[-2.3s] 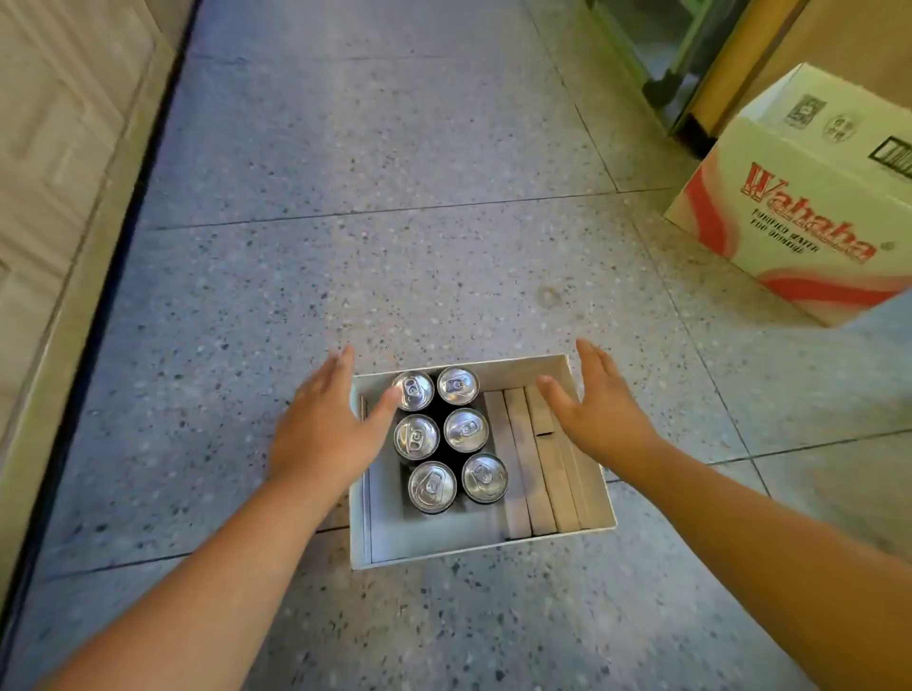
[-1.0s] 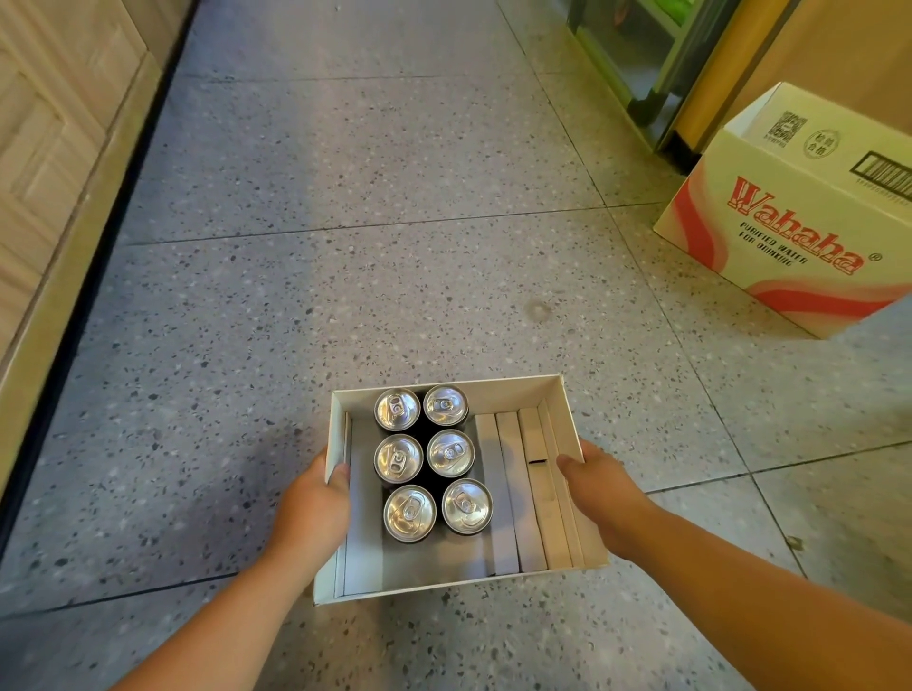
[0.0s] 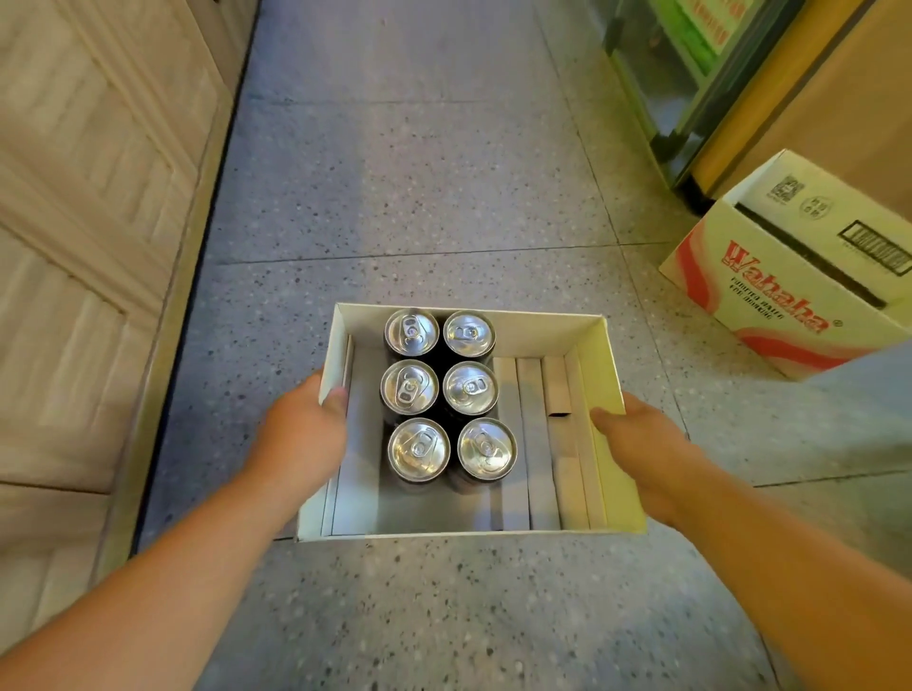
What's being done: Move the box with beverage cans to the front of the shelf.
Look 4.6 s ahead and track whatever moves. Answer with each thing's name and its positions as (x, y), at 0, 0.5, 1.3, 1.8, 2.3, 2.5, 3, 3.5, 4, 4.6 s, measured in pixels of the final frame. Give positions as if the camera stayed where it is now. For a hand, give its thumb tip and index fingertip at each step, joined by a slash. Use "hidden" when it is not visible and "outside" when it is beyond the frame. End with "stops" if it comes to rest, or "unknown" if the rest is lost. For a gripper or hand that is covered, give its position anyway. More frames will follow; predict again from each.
white cardboard box: (472, 425) hidden hidden hidden hidden outside outside outside outside outside
black Pepsi can: (419, 453) hidden hidden hidden hidden outside outside outside outside outside
black Pepsi can: (486, 452) hidden hidden hidden hidden outside outside outside outside outside
black Pepsi can: (409, 389) hidden hidden hidden hidden outside outside outside outside outside
black Pepsi can: (469, 390) hidden hidden hidden outside outside outside outside outside outside
black Pepsi can: (412, 335) hidden hidden hidden outside outside outside outside outside outside
black Pepsi can: (467, 336) hidden hidden hidden outside outside outside outside outside outside

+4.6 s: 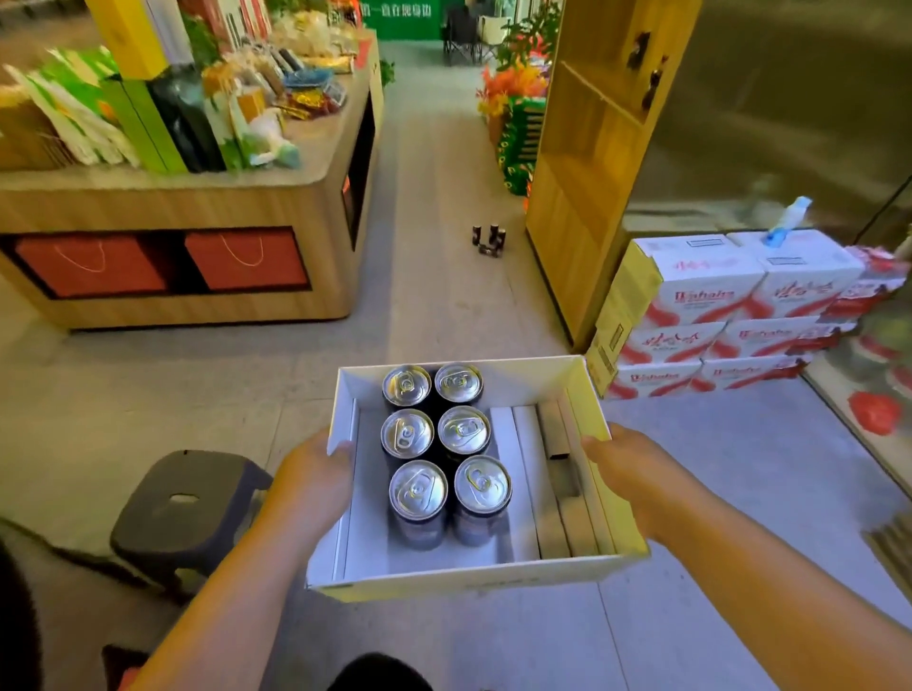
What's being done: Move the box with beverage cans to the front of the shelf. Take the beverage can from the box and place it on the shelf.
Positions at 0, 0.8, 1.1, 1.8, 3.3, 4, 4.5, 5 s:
white cardboard box: (475, 477) (437, 212) (441, 176) (447, 116) (501, 157) (495, 241) (494, 258) (496, 262)
black Pepsi can: (419, 503) (408, 216) (417, 179) (429, 117) (492, 154) (488, 236) (488, 253) (489, 257)
black Pepsi can: (480, 499) (437, 217) (441, 179) (445, 119) (495, 158) (491, 241) (490, 259) (491, 263)
black Pepsi can: (408, 437) (408, 201) (415, 169) (434, 110) (503, 149) (498, 232) (497, 249) (498, 254)
black Pepsi can: (463, 435) (434, 193) (437, 161) (449, 106) (506, 152) (500, 236) (499, 254) (500, 258)
black Pepsi can: (406, 388) (410, 172) (417, 144) (439, 92) (511, 139) (507, 225) (504, 243) (506, 247)
black Pepsi can: (457, 385) (434, 172) (437, 143) (453, 94) (516, 147) (510, 232) (508, 251) (509, 255)
left hand: (345, 435)/(354, 438) (377, 185)/(385, 191) (390, 153)/(398, 159) (417, 93)/(419, 101) (500, 143)/(500, 148) (496, 226)/(496, 230) (495, 245)/(495, 249) (496, 248)/(496, 252)
right hand: (586, 435)/(586, 425) (491, 196)/(500, 201) (485, 160)/(492, 167) (481, 114)/(488, 120) (512, 162)/(514, 164) (503, 246)/(507, 252) (502, 263)/(505, 266) (503, 269)/(507, 272)

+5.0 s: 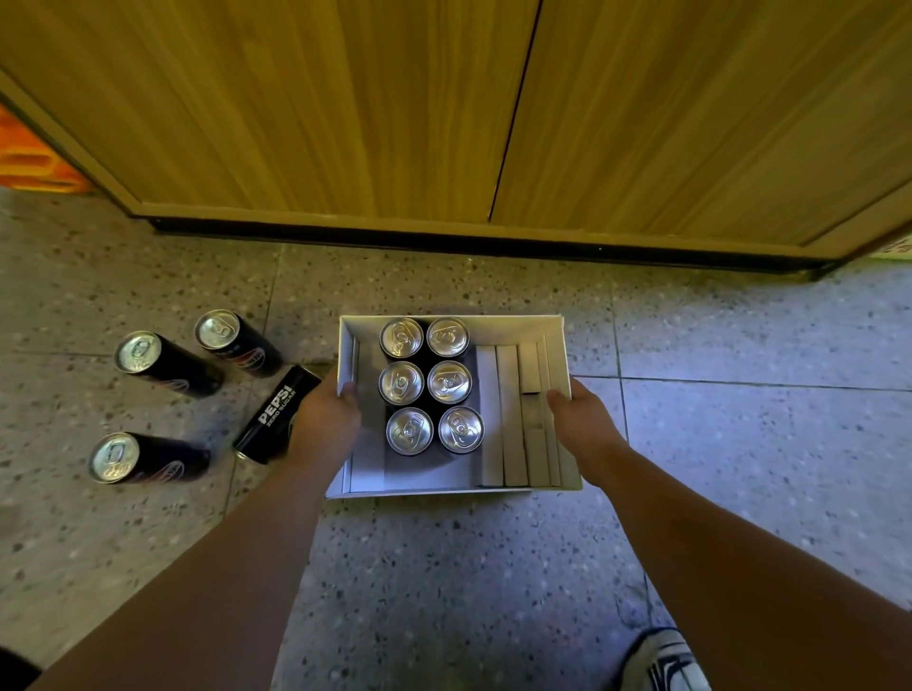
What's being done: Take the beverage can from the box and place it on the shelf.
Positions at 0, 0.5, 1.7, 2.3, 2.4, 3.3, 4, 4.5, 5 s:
black Pepsi can: (410, 432) (408, 424) (405, 424) (405, 398) (405, 384) (352, 88) hidden hidden hidden
black Pepsi can: (460, 430) (457, 423) (456, 422) (463, 404) (465, 392) (511, 83) hidden hidden hidden
left hand: (350, 383)/(352, 388) (356, 377)/(349, 370) (435, 438)/(403, 415) (433, 412)/(409, 378) (433, 394)/(414, 360) (407, 111)/(353, 31) unknown
right hand: (555, 390)/(546, 375) (539, 385)/(536, 373) (428, 449)/(450, 410) (439, 414)/(458, 376) (439, 396)/(459, 357) (466, 94)/(502, 24) unknown

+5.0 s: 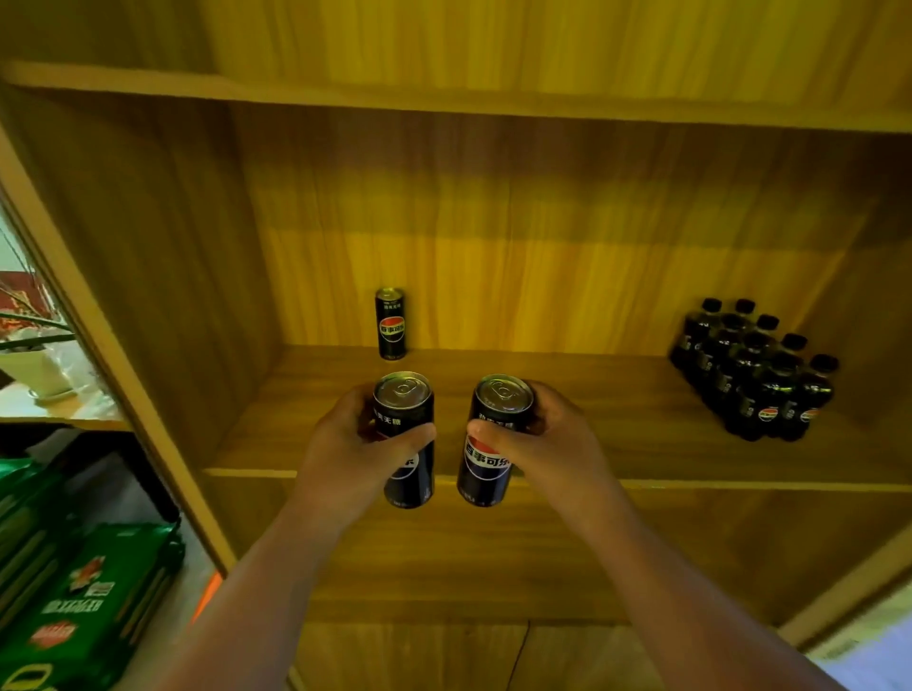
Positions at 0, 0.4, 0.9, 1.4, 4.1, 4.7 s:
black Pepsi can: (406, 439) (395, 397) (390, 367) (383, 361) (352, 315) (352, 315)
black Pepsi can: (494, 440) (460, 385) (433, 354) (423, 341) (409, 316) (409, 316)
left hand: (433, 429)/(401, 387) (424, 369)/(397, 342) (416, 336)/(394, 318) (406, 331)/(384, 314) (413, 408)/(388, 353) (572, 630)/(520, 534)
right hand: (471, 431)/(490, 391) (444, 358)/(456, 335) (420, 326)/(431, 309) (407, 313)/(420, 299) (458, 405)/(471, 361) (586, 617)/(580, 536)

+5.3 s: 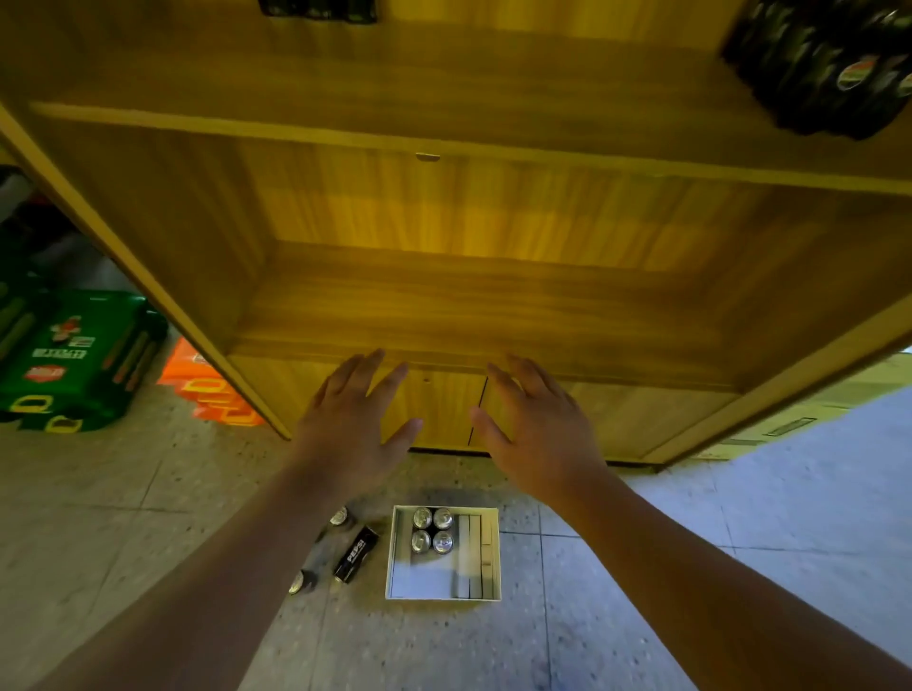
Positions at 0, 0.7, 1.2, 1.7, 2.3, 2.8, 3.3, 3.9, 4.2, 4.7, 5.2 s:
black Pepsi can: (420, 543) (420, 543) (420, 543) (423, 547) (422, 548) (423, 528) (414, 435) (326, 88) outside outside outside
black Pepsi can: (442, 543) (442, 543) (442, 543) (442, 547) (444, 548) (453, 528) (533, 434) (571, 115) outside outside outside
left hand: (418, 415)/(399, 357) (428, 531)/(411, 494) (433, 564)/(410, 531) (430, 556)/(414, 538) (434, 555)/(426, 536) (434, 537)/(424, 515) (440, 442)/(398, 385) (362, 43)/outside outside outside outside
right hand: (474, 405)/(491, 361) (449, 518)/(454, 486) (437, 558)/(449, 521) (433, 555)/(447, 534) (437, 554)/(443, 538) (445, 543)/(452, 517) (509, 457)/(532, 392) (548, 105)/(573, 30) outside outside outside

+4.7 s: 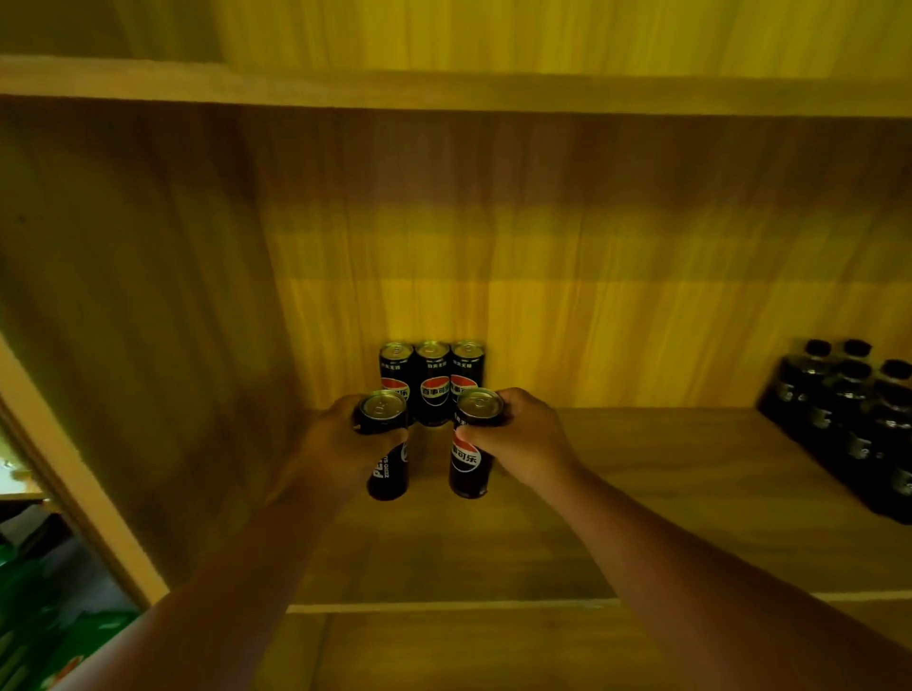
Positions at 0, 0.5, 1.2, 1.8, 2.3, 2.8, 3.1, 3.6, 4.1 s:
black Pepsi can: (385, 443) (390, 415) (396, 409) (390, 399) (390, 399) (390, 399) hidden hidden hidden
black Pepsi can: (475, 442) (447, 417) (433, 409) (427, 398) (427, 398) (427, 398) hidden hidden hidden
left hand: (415, 432)/(388, 400) (406, 406)/(387, 383) (407, 397)/(397, 382) (442, 516)/(419, 464) (530, 603)/(487, 534) outside outside outside outside
right hand: (456, 434)/(478, 408) (426, 403)/(446, 386) (414, 395)/(433, 381) (460, 522)/(479, 468) (591, 608)/(587, 531) outside outside outside outside

